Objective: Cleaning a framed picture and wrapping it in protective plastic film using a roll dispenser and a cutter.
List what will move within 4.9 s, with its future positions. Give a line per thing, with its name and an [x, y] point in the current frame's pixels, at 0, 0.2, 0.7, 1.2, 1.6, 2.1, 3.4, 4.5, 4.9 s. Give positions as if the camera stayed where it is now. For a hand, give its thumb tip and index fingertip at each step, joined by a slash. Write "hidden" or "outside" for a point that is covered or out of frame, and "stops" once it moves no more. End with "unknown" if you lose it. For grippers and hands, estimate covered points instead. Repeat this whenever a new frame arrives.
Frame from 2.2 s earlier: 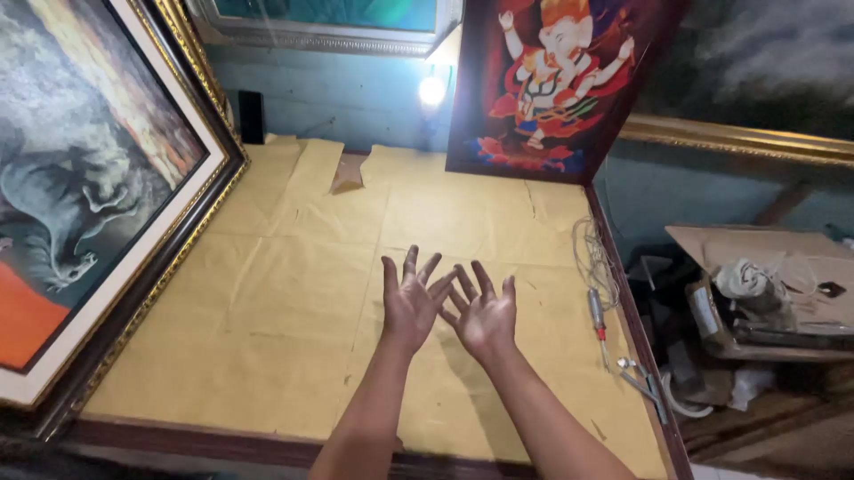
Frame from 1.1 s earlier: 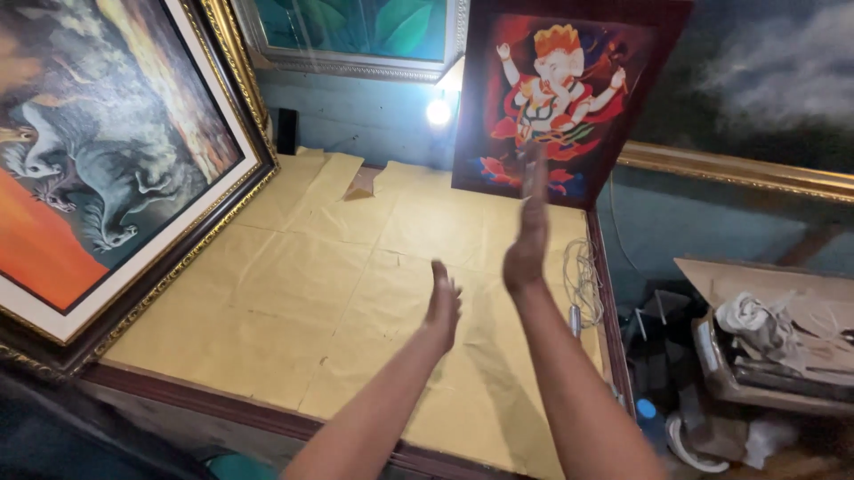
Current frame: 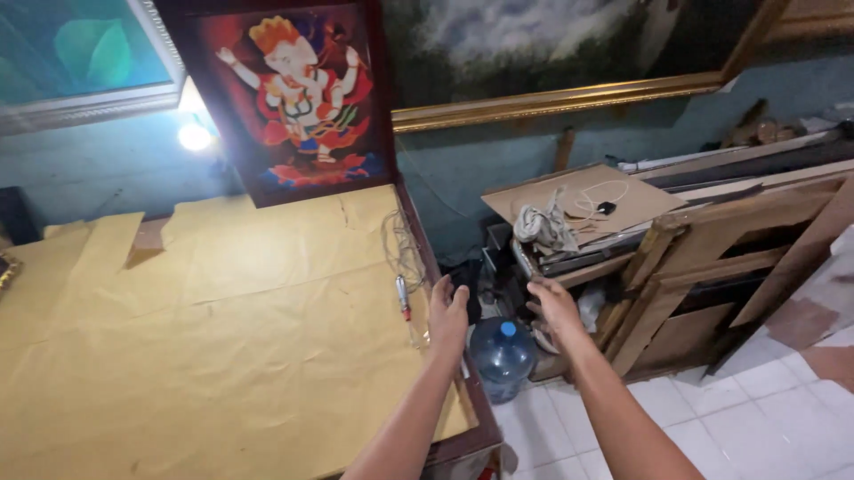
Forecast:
horse painting in a black and gold frame: [7, 271] [7, 271] [7, 271] [7, 271] [7, 271] [7, 271] hidden outside [23, 270]
light grey cleaning cloth: [542, 225] [542, 225] [512, 209] [334, 295] [57, 448] outside hidden outside [250, 221]
left hand: [464, 287]/[448, 276] [515, 262]/[498, 256] [512, 217]/[489, 223] [262, 280]/[304, 260] [61, 470]/outside outside unknown
right hand: [527, 283]/[535, 280] [541, 241]/[547, 240] [536, 203]/[534, 198] [382, 320]/[355, 270] [44, 442]/[63, 413] outside unknown

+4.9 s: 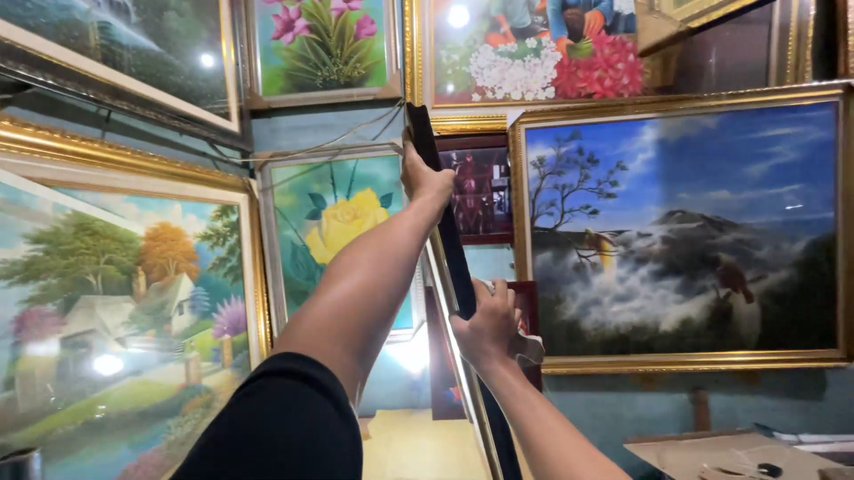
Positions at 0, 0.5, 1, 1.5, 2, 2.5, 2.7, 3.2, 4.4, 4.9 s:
horse painting in a black and gold frame: [470, 347] [482, 364] [380, 340] [372, 453] outside outside outside outside outside outside
light grey cleaning cloth: [528, 348] [528, 357] [397, 401] outside outside outside outside outside outside outside
left hand: [446, 176]/[410, 129] [440, 191]/[399, 149] [271, 274]/[249, 267] [130, 446]/[115, 446] outside outside outside outside outside outside
right hand: [462, 316]/[468, 287] [456, 330]/[466, 297] [326, 401]/[322, 360] outside outside outside outside outside outside outside

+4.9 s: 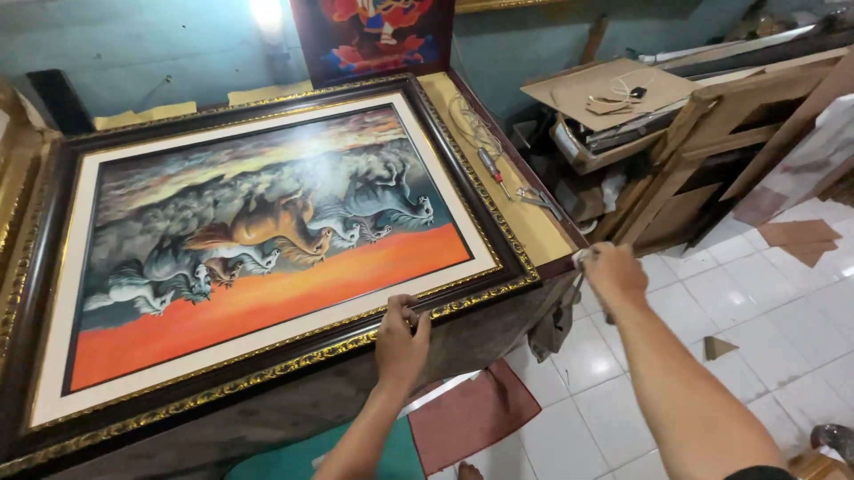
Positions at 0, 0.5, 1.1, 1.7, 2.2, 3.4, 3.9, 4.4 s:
light grey cleaning cloth: [584, 259] [591, 234] [495, 227] [437, 135] [407, 77] [319, 99] [116, 137] [64, 194]
left hand: [426, 319]/[414, 306] [455, 300]/[448, 295] [453, 269]/[448, 261] [421, 148]/[417, 145] [400, 113]/[395, 109] [170, 164]/[164, 162] [66, 220]/[51, 212] outside
right hand: [583, 262]/[589, 255] [602, 235]/[594, 225] [504, 242]/[482, 233] [440, 144]/[429, 140] [411, 84]/[398, 86] [327, 108]/[328, 111] [123, 143]/[119, 136] [47, 175]/[60, 184]

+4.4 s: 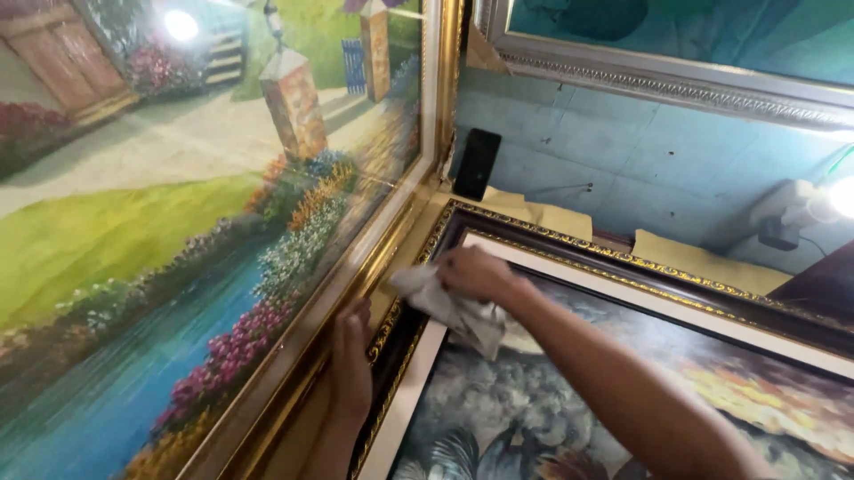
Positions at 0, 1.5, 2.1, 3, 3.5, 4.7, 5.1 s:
light grey cleaning cloth: [443, 301] outside outside outside outside outside outside
left hand: [352, 319]/[364, 298] outside outside outside outside unknown
right hand: [445, 273]/[446, 284] outside outside outside outside unknown

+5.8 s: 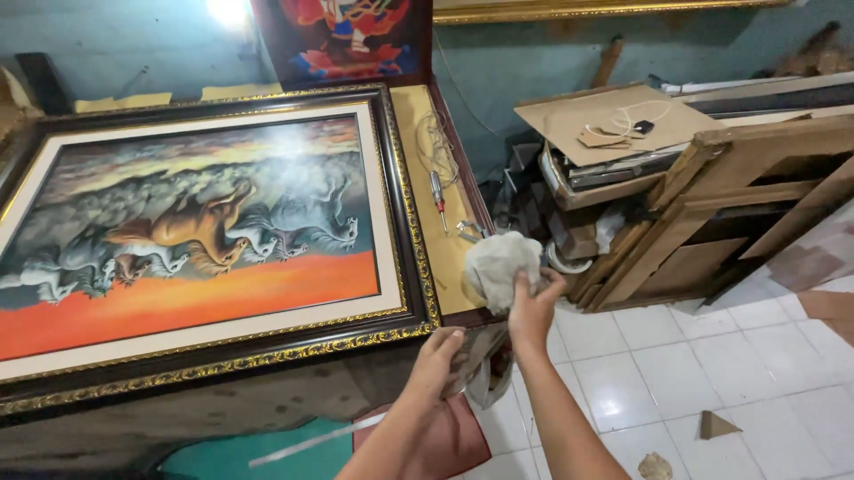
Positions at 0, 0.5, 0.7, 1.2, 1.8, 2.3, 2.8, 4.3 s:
light grey cleaning cloth: [502, 268] [461, 274] [476, 283] stops
long roll of clear plastic film: outside outside outside outside outside [27, 382] [195, 371] [196, 377]
left hand: [459, 333]/[466, 333] [331, 336]/[352, 325] [200, 374]/[227, 354] outside outside outside [62, 450]/[64, 392] [47, 439]/[58, 407]
right hand: [525, 273]/[541, 273] [457, 267]/[468, 253] [285, 302]/[289, 289] outside outside outside [69, 404]/[82, 395] outside

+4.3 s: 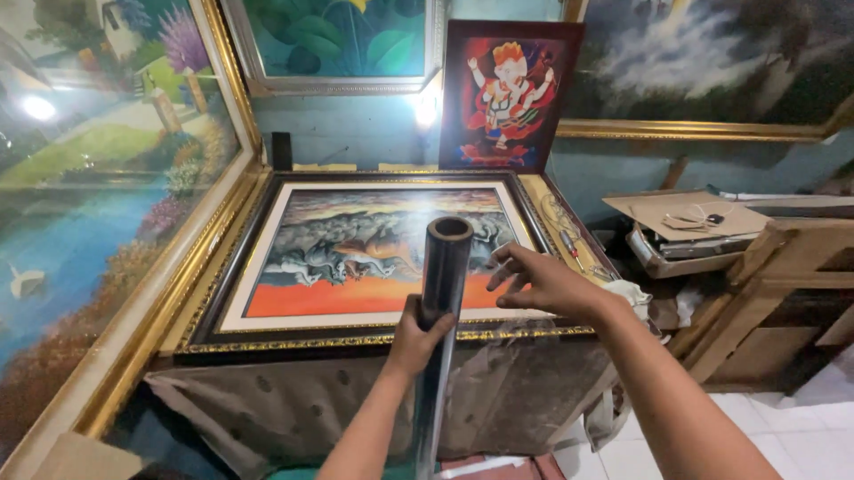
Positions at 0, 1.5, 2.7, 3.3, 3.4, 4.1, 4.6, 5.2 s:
long roll of clear plastic film: [436, 340] [412, 348] [430, 364] [422, 360] [427, 359] [420, 353] [414, 350] [388, 328]
left hand: [455, 315]/[431, 311] [394, 299]/[402, 295] [441, 372]/[415, 351] [437, 373]/[403, 330] [440, 373]/[404, 328] [432, 352]/[390, 324] [428, 368]/[393, 325] [390, 364]/[397, 327]
right hand: [496, 304]/[494, 269] [484, 370]/[476, 370] [487, 382]/[491, 354] [495, 379]/[488, 345] [478, 375]/[490, 329] [506, 367]/[498, 363] [469, 395]/[470, 375] [448, 406]/[443, 410]

